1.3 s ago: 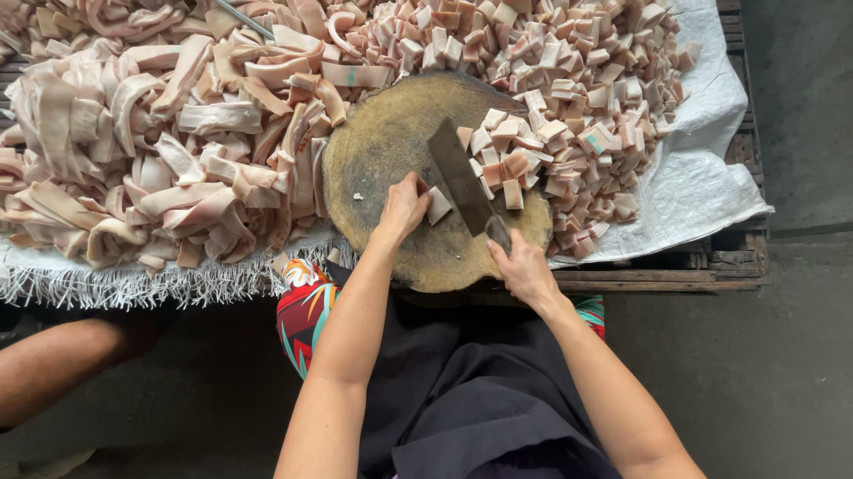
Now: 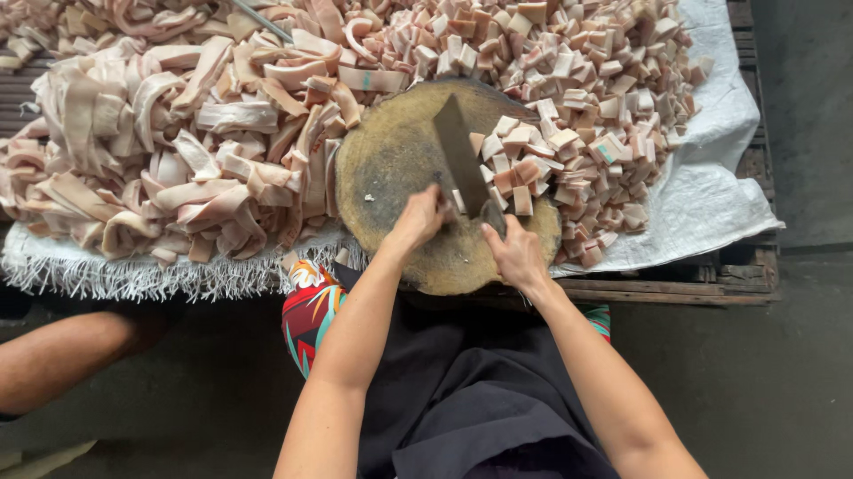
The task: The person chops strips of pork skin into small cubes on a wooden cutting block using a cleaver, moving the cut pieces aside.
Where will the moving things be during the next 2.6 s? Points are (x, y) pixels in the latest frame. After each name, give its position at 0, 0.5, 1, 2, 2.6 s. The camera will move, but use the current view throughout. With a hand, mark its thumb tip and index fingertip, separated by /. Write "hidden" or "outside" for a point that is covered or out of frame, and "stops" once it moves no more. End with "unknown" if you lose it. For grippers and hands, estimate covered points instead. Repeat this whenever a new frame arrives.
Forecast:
metal cleaver: (462, 162) (445, 212) (497, 181) (494, 180) (488, 187)
long strip of pork skin: hidden (307, 128) (304, 129) (395, 183) (397, 182)
left hand: (446, 202)/(443, 192) (310, 172)/(288, 142) (303, 155)/(300, 144) (408, 203)/(400, 192) (395, 168)/(401, 134)
right hand: (485, 223)/(495, 229) (479, 264)/(494, 257) (514, 241)/(528, 247) (508, 243)/(527, 242) (502, 247)/(522, 244)

